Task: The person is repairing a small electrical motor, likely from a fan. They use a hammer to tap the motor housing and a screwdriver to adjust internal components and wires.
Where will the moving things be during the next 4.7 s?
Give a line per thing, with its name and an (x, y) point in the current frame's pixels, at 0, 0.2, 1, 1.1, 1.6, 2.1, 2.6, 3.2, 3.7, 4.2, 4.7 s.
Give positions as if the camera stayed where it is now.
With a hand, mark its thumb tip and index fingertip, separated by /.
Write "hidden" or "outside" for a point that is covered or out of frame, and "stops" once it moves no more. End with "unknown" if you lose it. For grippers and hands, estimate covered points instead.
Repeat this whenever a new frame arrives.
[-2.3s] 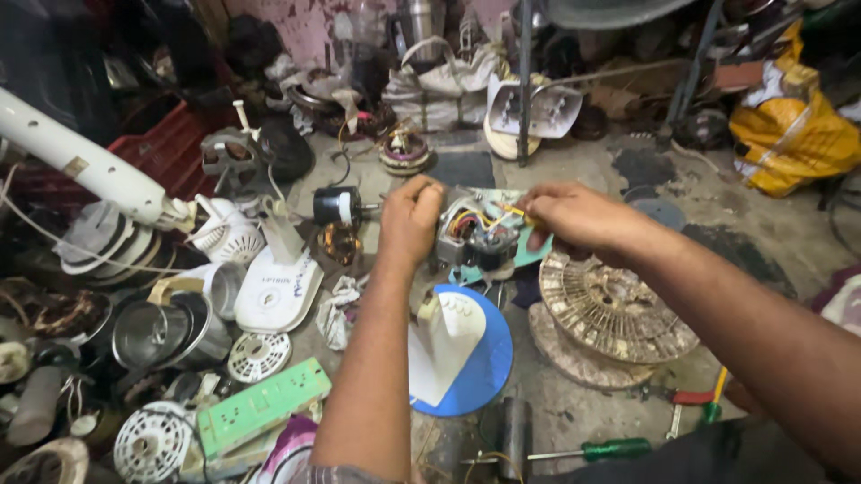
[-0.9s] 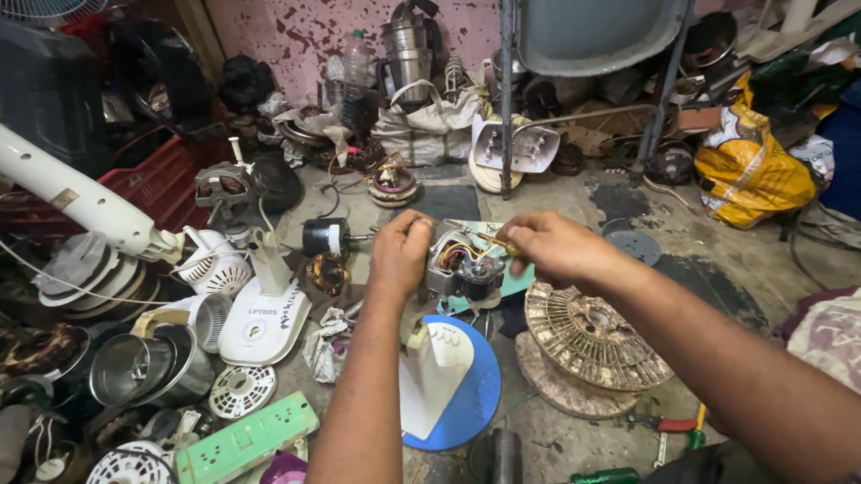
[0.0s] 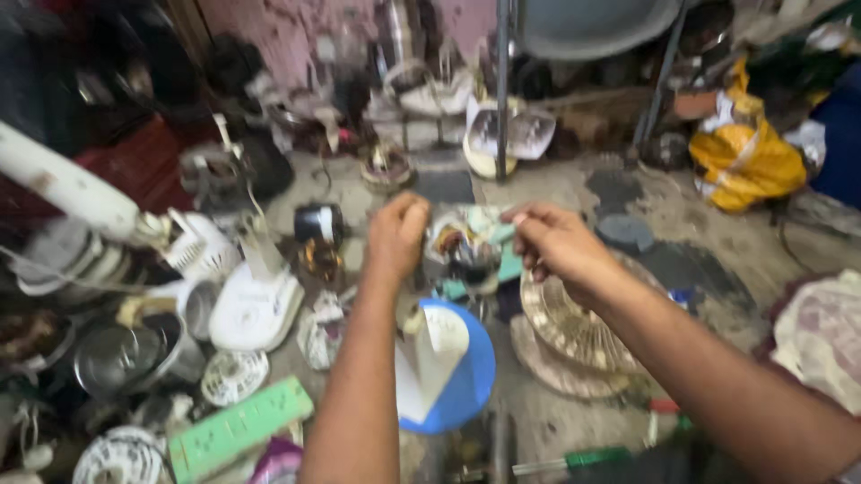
yellow tester screwdriver: outside outside (571, 336) (574, 307) (506, 226) (501, 222) (495, 216) (502, 219) stops
right hand: (524, 228)/(512, 232) (501, 366)/(501, 360) (575, 385)/(573, 365) (587, 335)/(580, 310) (511, 237)/(500, 223) (510, 234)/(497, 223) (510, 223)/(500, 216) (512, 224)/(505, 220) (500, 225)/(499, 211) (504, 222)/(504, 209) (506, 217)/(506, 207)

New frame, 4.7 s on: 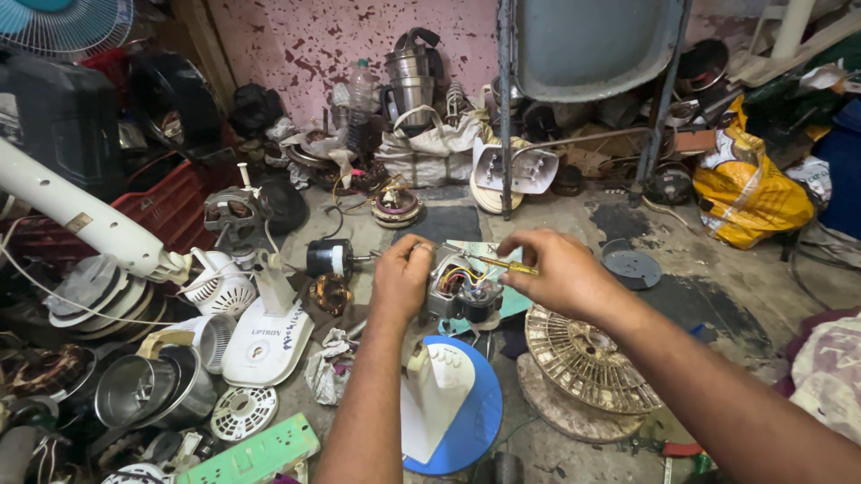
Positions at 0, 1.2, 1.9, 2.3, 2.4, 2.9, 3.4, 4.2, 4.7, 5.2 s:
yellow tester screwdriver: (502, 263) (511, 234) (536, 304) (552, 347) (539, 348) (499, 335) (494, 340) (490, 337) (484, 332) (493, 338)
right hand: (505, 264)/(504, 255) (505, 259)/(510, 252) (612, 373)/(606, 380) (569, 359)/(566, 343) (540, 359)/(541, 342) (500, 344)/(503, 336) (497, 345)/(499, 339) (494, 338)/(500, 339) (497, 347)/(502, 341) (488, 345)/(501, 343)

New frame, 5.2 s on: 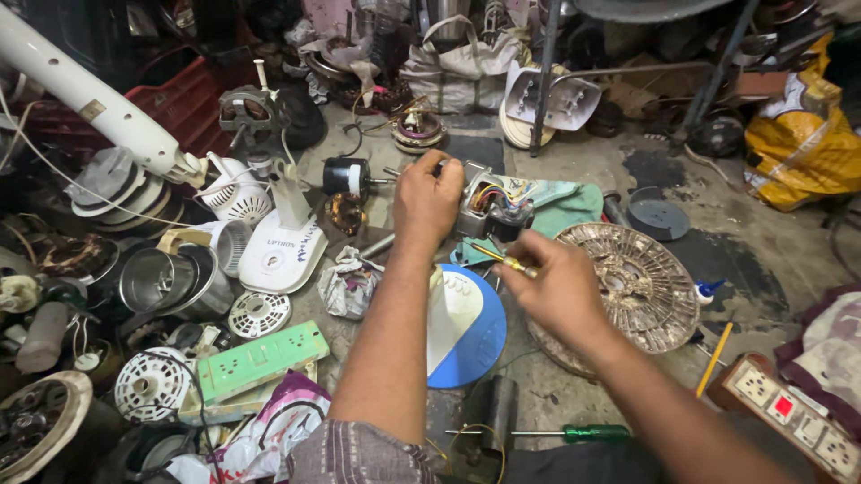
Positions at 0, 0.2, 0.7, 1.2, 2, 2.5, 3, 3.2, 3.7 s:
yellow tester screwdriver: (504, 259) (490, 255) (492, 258) (486, 258) (485, 252) (500, 259) (498, 258) (488, 255) (520, 251)
right hand: (499, 265)/(512, 266) (498, 259)/(509, 267) (500, 263)/(505, 265) (493, 267)/(497, 258) (497, 275)/(497, 257) (494, 265)/(510, 254) (495, 268)/(511, 256) (496, 264)/(497, 258) (559, 239)/(554, 233)

